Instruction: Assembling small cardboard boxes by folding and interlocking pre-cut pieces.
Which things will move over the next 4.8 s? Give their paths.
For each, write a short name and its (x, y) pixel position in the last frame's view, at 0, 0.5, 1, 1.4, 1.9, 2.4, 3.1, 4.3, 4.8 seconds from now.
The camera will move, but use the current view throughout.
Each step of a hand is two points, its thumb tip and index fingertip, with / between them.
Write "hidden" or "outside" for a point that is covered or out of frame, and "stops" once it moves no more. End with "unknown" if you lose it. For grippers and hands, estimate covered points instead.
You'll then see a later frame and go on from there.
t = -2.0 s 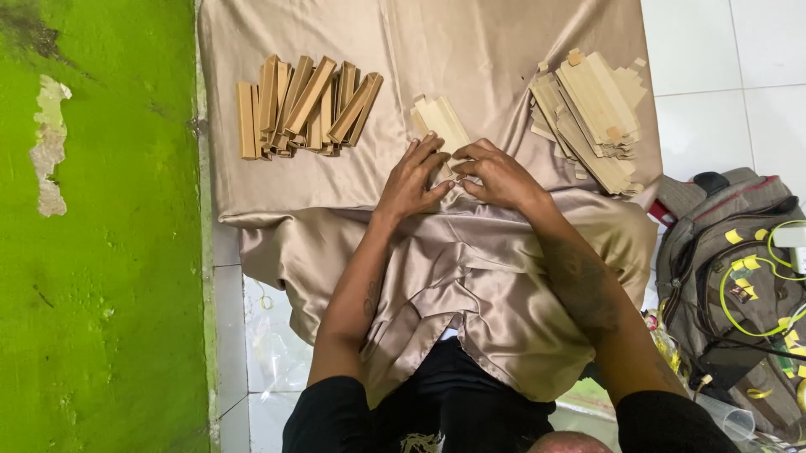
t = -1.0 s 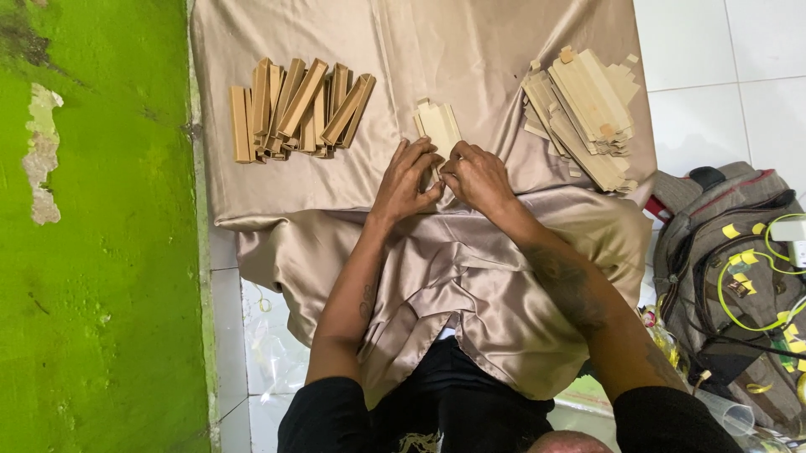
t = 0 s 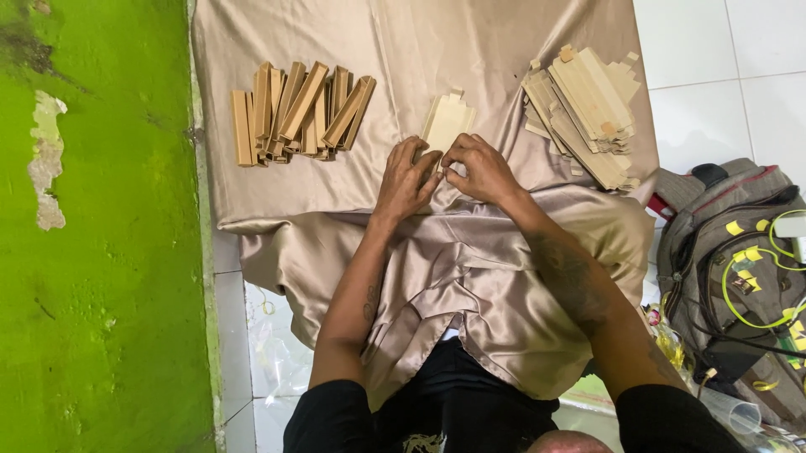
small tan cardboard box blank: (446, 130) (444, 130) (440, 136) (435, 139) (436, 156) (436, 154) stops
left hand: (438, 175)/(439, 156) (436, 179)/(438, 161) (431, 179)/(429, 158) (427, 174)/(420, 154) (419, 172)/(413, 169) (430, 172)/(427, 167) (419, 167)/(418, 147) (436, 193)/(442, 183) (438, 195)/(434, 191)
right hand: (446, 175)/(449, 169) (449, 170)/(446, 159) (459, 158)/(453, 144) (467, 153)/(453, 140) (457, 165)/(460, 162) (452, 174)/(454, 171) (484, 157)/(477, 157) (466, 197)/(457, 190) (461, 186)/(459, 185)

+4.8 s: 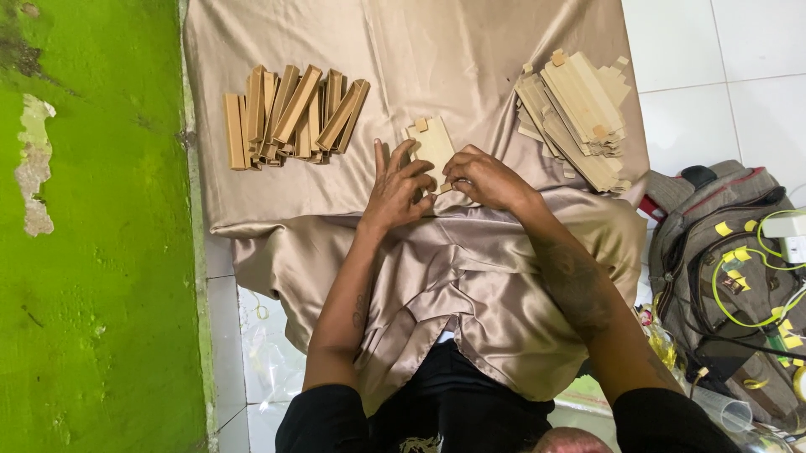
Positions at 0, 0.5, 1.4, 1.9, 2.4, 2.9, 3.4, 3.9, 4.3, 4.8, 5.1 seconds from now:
left hand: (434, 198)/(430, 194) (435, 202)/(430, 191) (438, 192)/(436, 188) (433, 182)/(434, 173) (423, 170)/(417, 170) (424, 175)/(420, 157) (418, 165)/(421, 160) (424, 176)/(417, 166) (421, 177)/(416, 174) (418, 175)/(418, 155) (422, 174)/(423, 163)
right hand: (456, 189)/(454, 188) (454, 192)/(452, 189) (454, 185)/(451, 184) (448, 206)/(452, 184) (449, 179)/(458, 170) (444, 175)/(443, 158) (440, 167)/(437, 157) (441, 171)/(445, 166) (440, 174)/(442, 164) (440, 166)/(435, 154) (445, 164)/(444, 157)

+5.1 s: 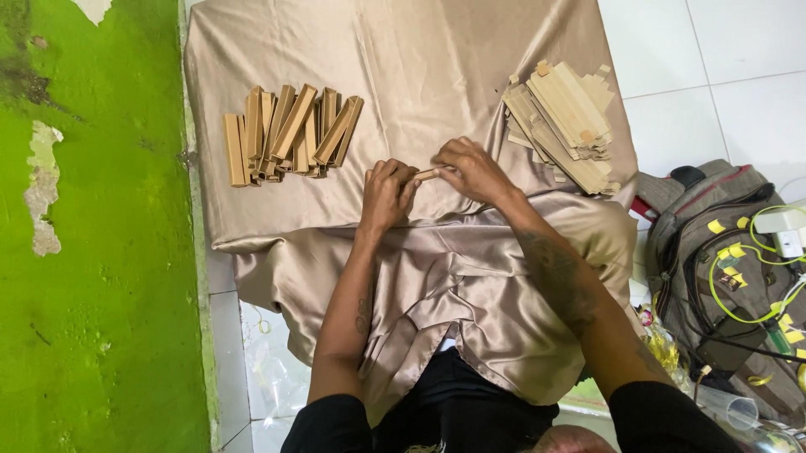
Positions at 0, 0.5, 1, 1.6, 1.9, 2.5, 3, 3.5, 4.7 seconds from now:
left hand: (417, 183)/(417, 173) (419, 183)/(411, 179) (410, 185)/(398, 186) (421, 181)/(419, 167) (424, 180)/(420, 169) (424, 187)/(424, 174) (424, 189)/(416, 181) (404, 185)/(394, 148) (418, 184)/(416, 168)
right hand: (439, 174)/(437, 167) (439, 183)/(442, 174) (441, 174)/(446, 171) (456, 161)/(462, 154) (449, 164)/(451, 166) (448, 170)/(448, 156) (436, 167)/(431, 153) (447, 183)/(428, 177) (452, 166)/(459, 167)

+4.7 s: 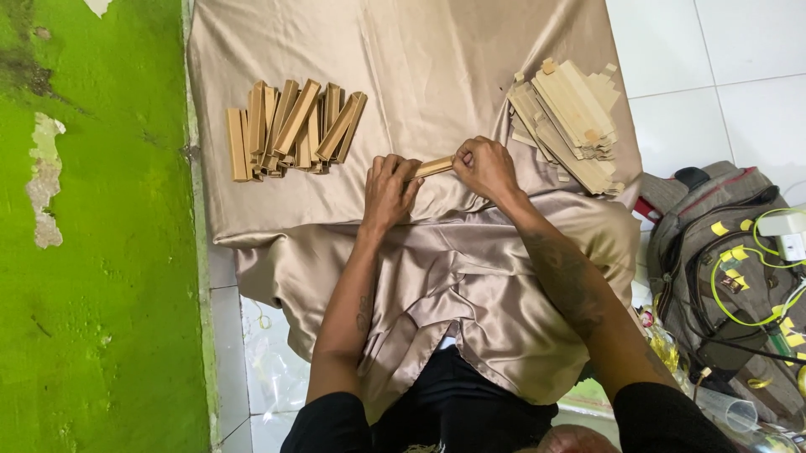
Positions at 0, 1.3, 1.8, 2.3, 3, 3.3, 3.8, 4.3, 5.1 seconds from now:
small tan cardboard box blank: (426, 170) (422, 171) (422, 178) (412, 185) (414, 185) (411, 188) (413, 189) (408, 187) (404, 181)
left hand: (420, 182)/(418, 166) (427, 183)/(417, 168) (430, 190)/(430, 171) (436, 195)/(438, 172) (440, 196)/(435, 178) (441, 200)/(437, 177) (444, 203)/(439, 175) (442, 202)/(436, 171) (437, 197)/(423, 172)
right hand: (454, 164)/(460, 165) (454, 158)/(451, 152) (449, 173)/(448, 162) (441, 182)/(445, 170) (443, 184)/(442, 179) (435, 191)/(441, 184) (439, 192)/(443, 187) (434, 190)/(442, 188) (436, 172)/(447, 171)

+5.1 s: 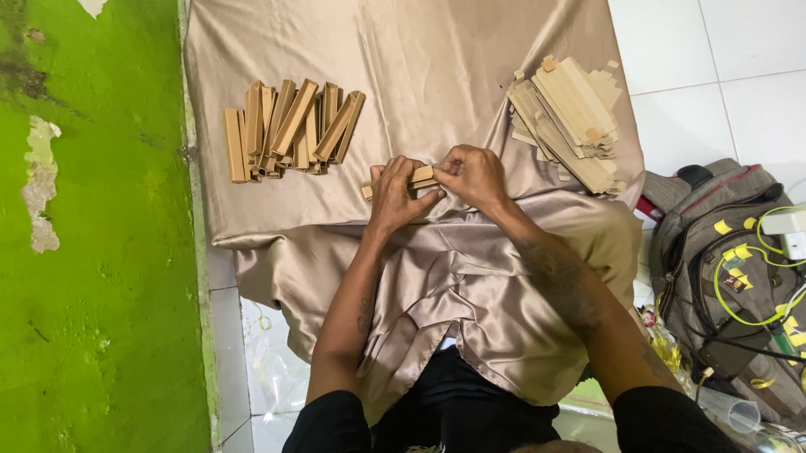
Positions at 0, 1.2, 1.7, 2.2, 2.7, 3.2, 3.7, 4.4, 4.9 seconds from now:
small tan cardboard box blank: (403, 181) (404, 179) (416, 167) (423, 163) (424, 169) (421, 165) (422, 175) (415, 175) (431, 177)
left hand: (437, 197)/(423, 173) (432, 181)/(428, 172) (394, 177)/(389, 177) (388, 178)/(398, 172) (394, 185)/(399, 181) (398, 178)/(389, 175) (424, 184)/(421, 171) (427, 177)/(423, 166) (441, 186)/(436, 172)
right hand: (436, 173)/(447, 171) (447, 177)/(441, 171) (447, 170)/(449, 169) (455, 169)/(457, 165) (459, 166)/(461, 166) (455, 169)/(459, 167) (446, 178)/(448, 170) (437, 167)/(436, 149) (451, 170)/(454, 161)

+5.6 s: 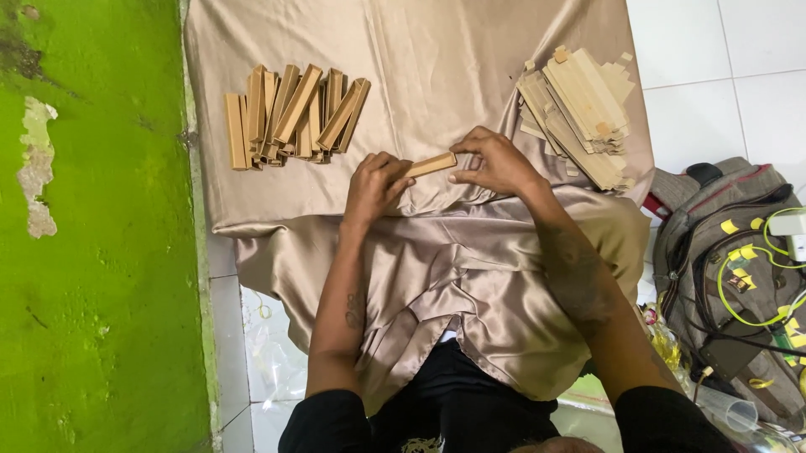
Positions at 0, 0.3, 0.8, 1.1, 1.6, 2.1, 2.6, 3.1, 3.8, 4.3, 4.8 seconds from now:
small tan cardboard box blank: (423, 167) (424, 168) (428, 168) (417, 145) (341, 94) (347, 103) stops
small tan cardboard box blank: (583, 92) (583, 92) (583, 92) (583, 92) (583, 92) (583, 92) (583, 92) (578, 97) (568, 102) (581, 95) (433, 157)
left hand: (413, 182)/(413, 167) (408, 183)/(408, 164) (403, 181)/(406, 167) (385, 165)/(387, 152) (347, 135)/(329, 123) (348, 137)/(321, 118) (350, 134)/(322, 116) (356, 137)/(344, 122) (358, 140)/(353, 127) (375, 140)/(369, 130) (428, 171)/(430, 169)
right hand: (459, 172)/(456, 156) (456, 169)/(452, 162) (456, 177)/(449, 156) (450, 169)/(447, 132) (482, 342)/(446, 353) (465, 246)/(470, 231) (485, 141)/(518, 140) (554, 129)/(565, 118) (571, 116)/(566, 110) (590, 100)/(581, 114) (442, 174)/(450, 168)

